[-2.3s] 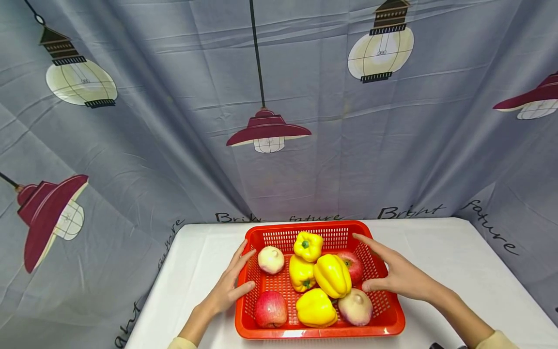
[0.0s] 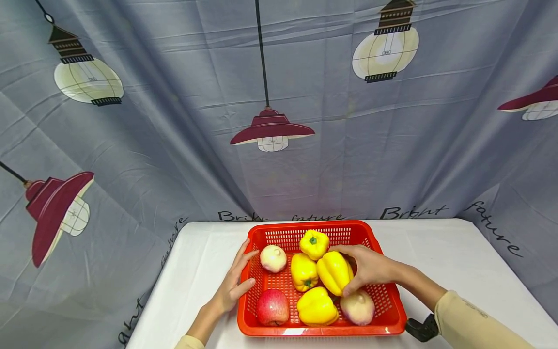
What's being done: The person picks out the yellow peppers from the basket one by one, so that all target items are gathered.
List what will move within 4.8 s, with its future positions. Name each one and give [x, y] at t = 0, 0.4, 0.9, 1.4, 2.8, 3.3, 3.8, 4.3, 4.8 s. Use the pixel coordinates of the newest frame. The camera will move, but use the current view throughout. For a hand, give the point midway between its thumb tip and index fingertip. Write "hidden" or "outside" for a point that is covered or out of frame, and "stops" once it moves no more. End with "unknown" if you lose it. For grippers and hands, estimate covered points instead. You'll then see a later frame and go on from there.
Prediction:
yellow bell pepper: [335, 272] [342, 265] [355, 254] [381, 255] [406, 266] [402, 269] [403, 271] stops
right hand: [339, 274] [348, 263] [364, 253] [391, 253] [417, 263] [413, 265] [414, 268] stops

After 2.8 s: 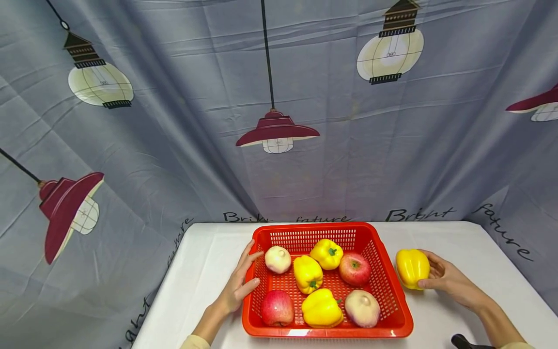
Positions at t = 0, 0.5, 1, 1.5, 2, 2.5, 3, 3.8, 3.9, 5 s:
yellow bell pepper: [412, 269] [409, 272] [411, 276] stops
right hand: [423, 266] [419, 267] [421, 271] [421, 273] [420, 274] [421, 270] [424, 265] [421, 250] [418, 249] [370, 247]

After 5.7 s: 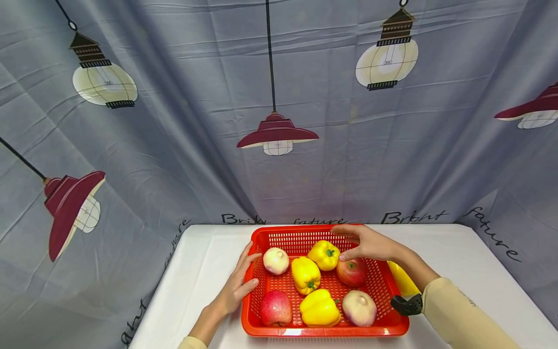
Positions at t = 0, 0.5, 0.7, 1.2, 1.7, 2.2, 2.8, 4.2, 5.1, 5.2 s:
yellow bell pepper: [323, 255] [323, 255] [323, 255] [323, 255] [321, 256] [321, 257] [321, 253] [359, 235] [404, 243] [409, 245]
right hand: [341, 245] [332, 245] [330, 245] [328, 248] [324, 255] [323, 257] [325, 251] [371, 232] [418, 241] [423, 245]

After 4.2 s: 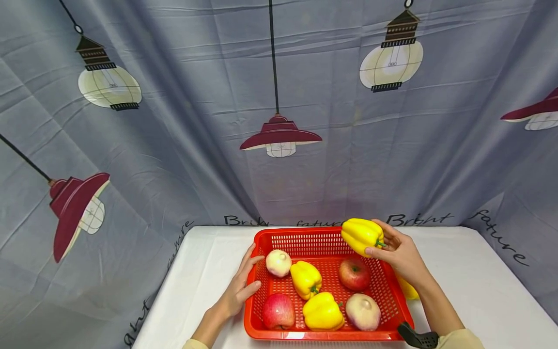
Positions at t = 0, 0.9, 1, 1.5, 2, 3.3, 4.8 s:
yellow bell pepper: [363, 238] [409, 246] [413, 248] [442, 265] [450, 280] [445, 283] [443, 286]
right hand: [375, 234] [423, 244] [428, 248] [454, 265] [466, 280] [456, 287] [446, 262]

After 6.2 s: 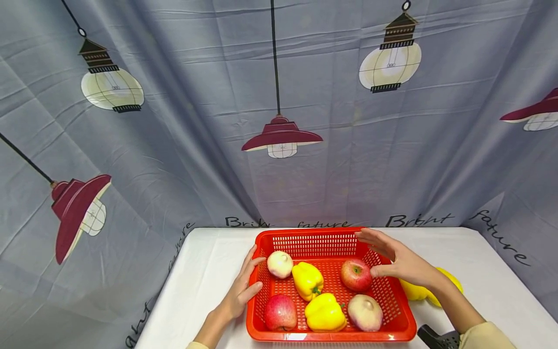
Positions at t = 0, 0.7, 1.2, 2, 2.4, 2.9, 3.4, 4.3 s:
yellow bell pepper: [308, 280] [308, 280] [308, 280] [308, 280] [306, 281] [307, 277] [310, 267] [324, 269]
right hand: [370, 249] [335, 256] [318, 263] [308, 272] [306, 282] [307, 276] [311, 266] [326, 265]

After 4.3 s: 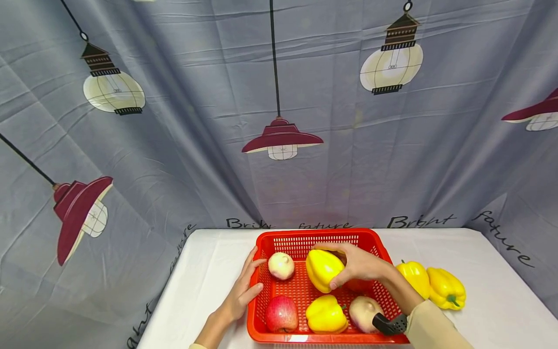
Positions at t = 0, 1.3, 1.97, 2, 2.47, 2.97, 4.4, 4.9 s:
yellow bell pepper: [325, 270] [395, 288] [433, 296] [435, 297] [439, 313] [438, 328] hidden [432, 331]
right hand: [327, 266] [399, 284] [435, 288] [436, 288] [437, 304] [432, 321] unknown

